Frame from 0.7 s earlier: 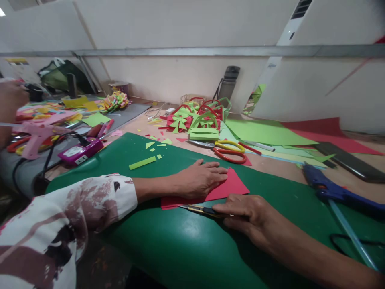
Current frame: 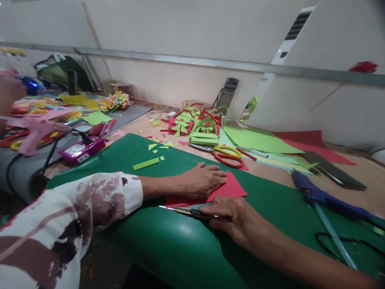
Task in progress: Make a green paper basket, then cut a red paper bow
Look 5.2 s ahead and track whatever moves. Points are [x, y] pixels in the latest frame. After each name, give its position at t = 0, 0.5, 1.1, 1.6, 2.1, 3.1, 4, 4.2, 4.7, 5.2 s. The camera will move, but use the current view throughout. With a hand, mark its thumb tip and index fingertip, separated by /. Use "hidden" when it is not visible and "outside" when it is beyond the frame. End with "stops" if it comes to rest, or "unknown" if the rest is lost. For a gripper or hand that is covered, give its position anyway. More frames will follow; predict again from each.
yellow and black utility knife: [192, 213] [232, 198] [277, 167] stops
red paper strip with creases: [214, 190] [206, 196] [213, 185] [233, 171] [252, 185] [250, 223] [257, 232] [260, 233] [264, 234] [264, 228]
flat red paper strip: [203, 201] [201, 204] [220, 199] [211, 184] [202, 153] [208, 161] stops
left hand: [218, 190]/[228, 188] [224, 188]/[234, 186] [219, 216]/[223, 185] [211, 189]/[217, 188] [229, 187]/[237, 169] [241, 202]/[236, 188] [237, 185]/[238, 191] [242, 207]/[240, 212] [251, 221]/[244, 221] [255, 230]/[247, 233]
right hand: [209, 219]/[194, 218] [264, 209]/[247, 201] [264, 179]/[255, 164] [261, 173]/[252, 160] [280, 186]/[269, 175] [287, 250]/[287, 257] [292, 279]/[291, 282] [288, 277]/[286, 281] [282, 260]/[278, 267] [273, 233]/[280, 250]

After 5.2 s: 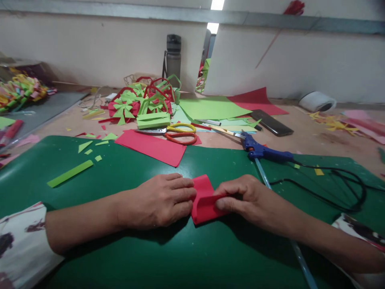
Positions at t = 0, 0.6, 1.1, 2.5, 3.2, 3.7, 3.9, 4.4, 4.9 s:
red paper strip with creases: [206, 201] [202, 195] [200, 196] [201, 194] [201, 193] [200, 193] [197, 192] [199, 195] [203, 199]
left hand: [192, 211]/[192, 212] [184, 212]/[186, 212] [184, 227]/[183, 214] [198, 257]/[203, 212] [209, 284]/[212, 209] [220, 283]/[216, 208] [212, 268]/[215, 206] [205, 266]/[212, 205] [200, 249]/[209, 214]
right hand: [213, 204]/[218, 218] [204, 185]/[203, 190] [201, 187]/[204, 192] [202, 186]/[205, 186] [207, 182]/[205, 173] [214, 199]/[208, 194] [209, 249]/[199, 195] [202, 200]/[197, 175] [206, 185]/[203, 180]

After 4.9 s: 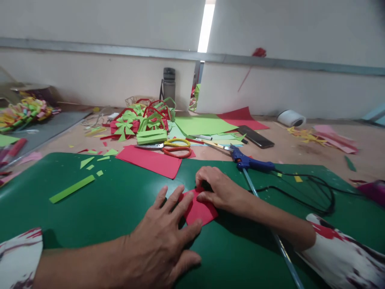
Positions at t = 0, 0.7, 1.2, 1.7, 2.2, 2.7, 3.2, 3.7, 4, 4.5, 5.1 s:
red paper strip with creases: [199, 208] [203, 226] [195, 172] [195, 179] [196, 186] [188, 174] [184, 177] [188, 177] [192, 179] [192, 184] [196, 183]
left hand: [197, 256]/[204, 222] [174, 176]/[181, 169] [196, 181]/[198, 170] [188, 188]/[193, 174] [190, 178]/[194, 188] [180, 166]/[189, 171] [181, 167]/[186, 174] [181, 166]/[187, 172] [183, 170]/[192, 176] [192, 181]/[196, 182] [197, 187]/[195, 189]
right hand: [200, 194]/[198, 190] [206, 214]/[202, 203] [205, 174]/[211, 176] [204, 178]/[205, 181] [204, 179]/[201, 174] [215, 168]/[205, 165] [207, 182]/[199, 182] [195, 197]/[194, 194] [202, 181]/[200, 197] [200, 181]/[199, 195] [202, 174]/[208, 183]

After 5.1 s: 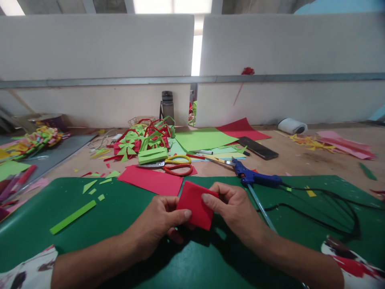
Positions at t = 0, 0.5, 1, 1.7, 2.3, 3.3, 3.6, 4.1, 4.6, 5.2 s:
red paper strip with creases: [196, 206] [189, 199] [194, 212] [193, 202] [195, 213] [195, 220] [196, 220] [197, 222] [197, 221] [196, 224]
left hand: [196, 210]/[196, 212] [194, 204]/[194, 210] [193, 201]/[188, 207] [197, 210]/[192, 222] [185, 215]/[179, 219] [188, 262]/[198, 249] [190, 269]/[199, 250] [178, 270]/[189, 257] [196, 228]/[188, 236] [192, 230]/[189, 212]
right hand: [201, 196]/[208, 205] [195, 206]/[199, 213] [196, 201]/[203, 215] [201, 194]/[205, 204] [219, 216]/[228, 227] [223, 244]/[200, 244] [223, 239]/[204, 245] [235, 232]/[217, 241] [208, 232]/[215, 240] [204, 227]/[199, 217]

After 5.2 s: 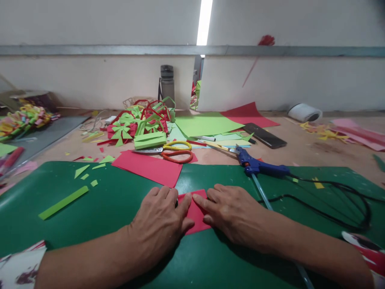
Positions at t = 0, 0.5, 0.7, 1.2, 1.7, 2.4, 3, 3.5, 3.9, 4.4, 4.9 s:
yellow and black utility knife: [222, 148] [222, 148] [222, 148] [222, 148] [222, 148] [222, 148] [228, 143] [228, 179] [231, 195] [233, 198] [234, 200]
red paper strip with creases: [195, 212] [194, 212] [194, 211] [195, 209] [195, 216] [191, 230] [193, 230] [195, 235] [179, 216] [177, 216] [174, 215]
flat red paper strip: [149, 169] [149, 169] [149, 169] [149, 169] [149, 169] [149, 169] [135, 170] [126, 162] stops
left hand: [190, 219]/[188, 201] [189, 221]/[178, 205] [190, 220]/[176, 211] [188, 220]/[174, 209] [192, 205]/[185, 197] [191, 207]/[190, 207] [171, 192]/[164, 168] outside/[205, 210] [185, 247]/[191, 197] unknown
right hand: [203, 217]/[198, 207] [204, 217]/[199, 198] [204, 218]/[203, 198] [208, 217]/[215, 202] [202, 207]/[204, 197] [217, 157]/[216, 149] [231, 146]/[225, 137] [233, 188]/[222, 177] [240, 204]/[229, 202] unknown

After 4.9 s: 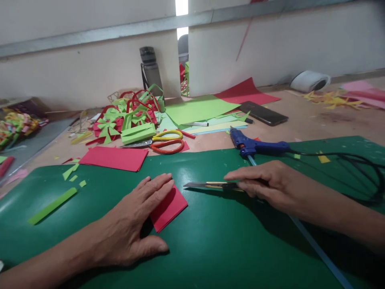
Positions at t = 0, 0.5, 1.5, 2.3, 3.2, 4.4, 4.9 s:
yellow and black utility knife: [224, 185] [221, 189] [218, 196] [212, 193] [217, 188] [233, 187] [237, 190]
red paper strip with creases: [167, 206] [167, 208] [169, 207] [169, 205] [166, 201] [161, 191] [161, 190]
left hand: [170, 246]/[175, 183] [171, 241]/[176, 183] [169, 254]/[179, 190] [168, 238]/[176, 185] [152, 203]/[167, 179] [144, 178]/[137, 197] [146, 178]/[147, 193]
right hand: [237, 183]/[226, 187] [234, 188]/[228, 199] [230, 194]/[225, 206] [227, 190]/[220, 198] [229, 185]/[225, 194] [243, 184]/[236, 194] [245, 186]/[236, 195]

